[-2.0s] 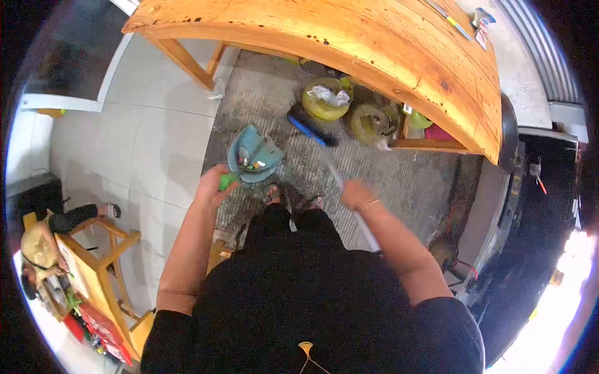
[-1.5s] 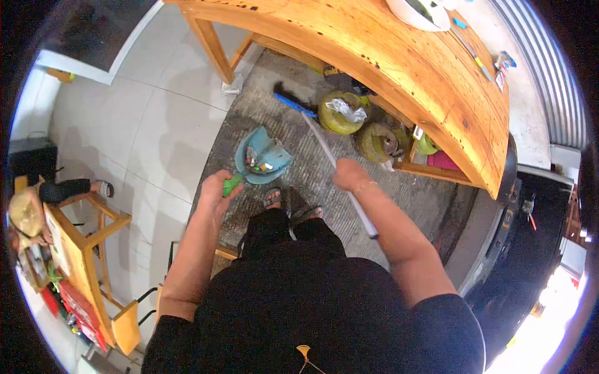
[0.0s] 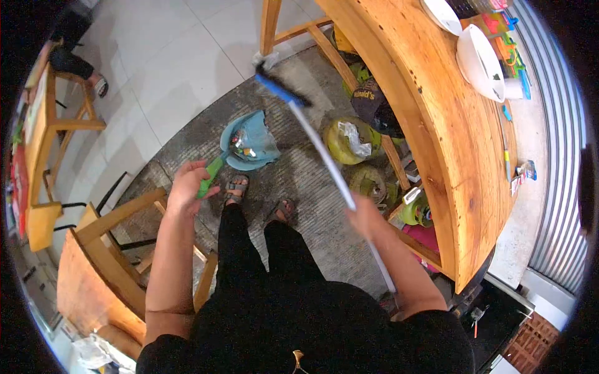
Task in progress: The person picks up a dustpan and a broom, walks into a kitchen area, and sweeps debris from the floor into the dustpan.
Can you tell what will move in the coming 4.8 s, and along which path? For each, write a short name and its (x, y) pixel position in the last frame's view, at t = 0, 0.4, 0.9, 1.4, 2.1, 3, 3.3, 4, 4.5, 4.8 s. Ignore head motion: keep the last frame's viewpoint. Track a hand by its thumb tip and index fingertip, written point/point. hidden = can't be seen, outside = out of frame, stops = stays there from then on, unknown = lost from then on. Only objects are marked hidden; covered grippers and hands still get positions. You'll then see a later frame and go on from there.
light blue dustpan with green handle: (242, 146) (226, 175) (206, 183) (206, 189) (208, 210) (205, 275) (206, 283) (219, 298) (224, 299) (225, 287)
blue broom with silver handle: (318, 144) (292, 184) (288, 179) (304, 119) (249, 113) (167, 157) (238, 242) (287, 190) (266, 250) (287, 182)
left hand: (207, 168)/(204, 160) (189, 220)/(191, 210) (184, 203)/(188, 204) (198, 247)/(200, 240) (207, 259)/(212, 253) (226, 318)/(230, 311) (219, 310)/(221, 306) (226, 334)/(228, 329) (247, 354)/(242, 342) (274, 353)/(266, 341)
right hand: (348, 207)/(348, 196) (319, 230)/(321, 223) (308, 218)/(310, 212) (331, 152)/(335, 148) (283, 131)/(283, 126) (193, 166)/(194, 161) (272, 244)/(274, 236) (312, 213)/(314, 208) (328, 262)/(329, 251) (328, 194)/(332, 180)

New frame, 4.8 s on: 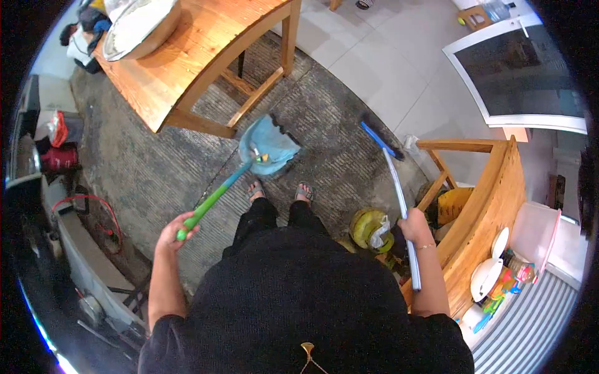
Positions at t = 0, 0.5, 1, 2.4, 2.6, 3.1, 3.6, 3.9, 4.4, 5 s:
light blue dustpan with green handle: (259, 153) (287, 134) (259, 160) (144, 247) (145, 256) (150, 264) stops
blue broom with silver handle: (399, 191) (376, 176) (381, 169) (177, 229) (199, 215) (191, 223) (198, 215) (194, 245) (191, 229) (183, 232)
left hand: (185, 228)/(192, 213) (217, 208)/(220, 196) (199, 238)/(202, 226) (127, 280)/(129, 274) (134, 291)/(135, 285) (141, 304)/(143, 298) (144, 303)/(146, 298) stops
right hand: (403, 220)/(408, 219) (391, 213)/(394, 216) (401, 207)/(405, 210) (202, 258)/(205, 248) (218, 242)/(225, 239) (224, 257)/(231, 257) (234, 256)/(246, 255) (228, 271)/(239, 268) (221, 261)/(233, 258) (218, 250)/(230, 244)

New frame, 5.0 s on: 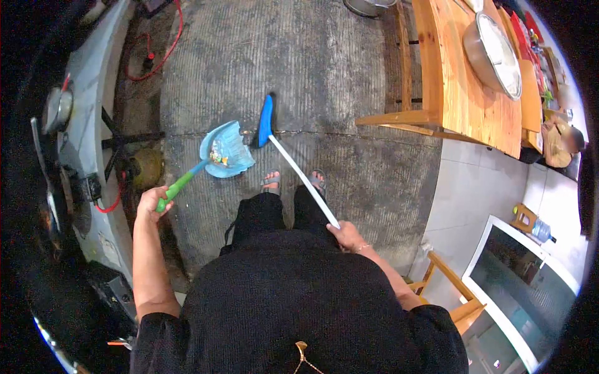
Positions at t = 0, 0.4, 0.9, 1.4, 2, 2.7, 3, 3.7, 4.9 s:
light blue dustpan with green handle: (218, 154) (224, 160) (225, 167) (223, 184) (204, 191) (188, 198) (185, 201) (189, 192) (187, 204)
blue broom with silver handle: (295, 166) (325, 165) (341, 160) (331, 148) (288, 156) (250, 165) (261, 137) (189, 130) (248, 146)
left hand: (164, 192)/(167, 185) (169, 201)/(170, 193) (166, 207)/(167, 201) (167, 230)/(172, 227) (176, 221)/(182, 222) (174, 222)/(179, 222) (170, 221)/(175, 220) (179, 225)/(184, 224) (182, 225)/(187, 225)
right hand: (330, 223)/(337, 226) (353, 219)/(361, 220) (370, 212)/(375, 211) (364, 198)/(372, 196) (329, 200)/(339, 197) (308, 201)/(322, 198) (299, 180)/(313, 179) (227, 123)/(236, 116) (324, 144)/(342, 140)

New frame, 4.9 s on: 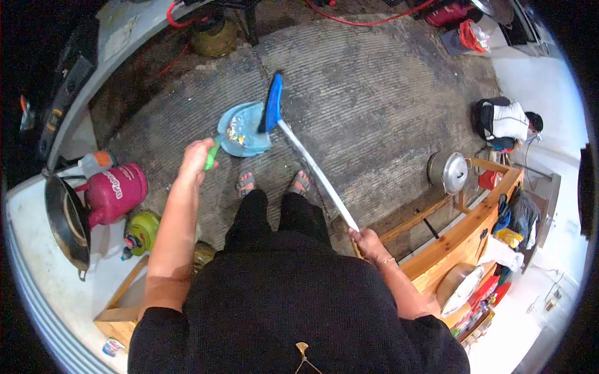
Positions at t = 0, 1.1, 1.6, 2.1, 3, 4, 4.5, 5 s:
light blue dustpan with green handle: (239, 134) (228, 134) (230, 129) (219, 128) (222, 169) (172, 189) (169, 170) (165, 166)
blue broom with silver handle: (311, 162) (290, 196) (319, 212) (314, 184) (293, 173) (222, 147) (224, 111) (161, 62)
left hand: (212, 139)/(213, 142) (192, 136)/(196, 132) (195, 126)/(197, 125) (161, 148)/(163, 147) (177, 207)/(184, 210) (162, 226)/(168, 224) (163, 215)/(168, 213) (164, 215)/(167, 213)
right hand: (351, 229)/(356, 237) (295, 254)/(299, 255) (313, 269)/(318, 271) (323, 237)/(332, 235) (336, 201)/(337, 197) (261, 173)/(263, 162) (261, 108)/(260, 105) (170, 67)/(174, 64)

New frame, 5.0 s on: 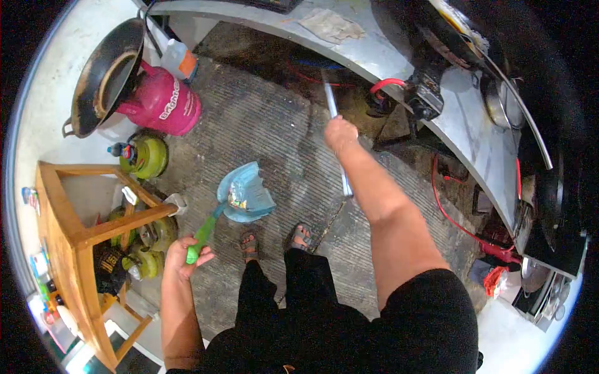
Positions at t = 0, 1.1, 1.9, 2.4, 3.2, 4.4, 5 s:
light blue dustpan with green handle: (237, 198) (225, 205) (215, 222) (223, 225) (225, 219) (219, 202) (214, 203)
blue broom with silver handle: (332, 107) (307, 192) (285, 253) (344, 220) (360, 221) (327, 222) (302, 242)
left hand: (194, 238)/(196, 234) (195, 236)/(198, 231) (202, 235)/(207, 234) (210, 237)/(215, 234) (160, 229)/(168, 231) (173, 204)/(181, 208) (178, 199)/(180, 203)
right hand: (333, 123)/(336, 123) (315, 228)/(322, 223) (307, 296)/(310, 282) (333, 240)/(336, 239) (354, 244)/(358, 239) (354, 260)/(351, 248) (332, 281)/(328, 265)

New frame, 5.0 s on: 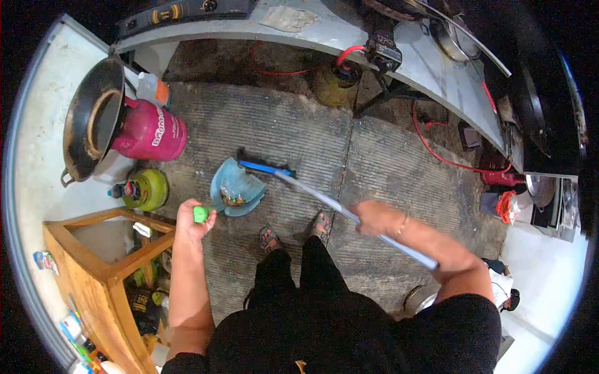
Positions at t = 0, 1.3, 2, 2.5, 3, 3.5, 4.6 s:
light blue dustpan with green handle: (233, 193) (229, 220) (239, 224) (255, 214) (323, 191) (383, 152) (381, 145)
blue broom with silver handle: (323, 198) (326, 186) (361, 203) (327, 263) (450, 240) (431, 187) (417, 212)
left hand: (199, 199)/(202, 203) (198, 224)/(208, 228) (192, 225)/(205, 233) (194, 227)/(206, 233) (266, 202)/(270, 209) (356, 135)/(353, 145) (362, 116)/(359, 128)
right hand: (361, 223)/(352, 211) (325, 204)/(327, 204) (366, 231)/(368, 226) (352, 283)/(346, 275) (446, 261)/(443, 260) (424, 200)/(422, 200) (424, 252)/(421, 245)

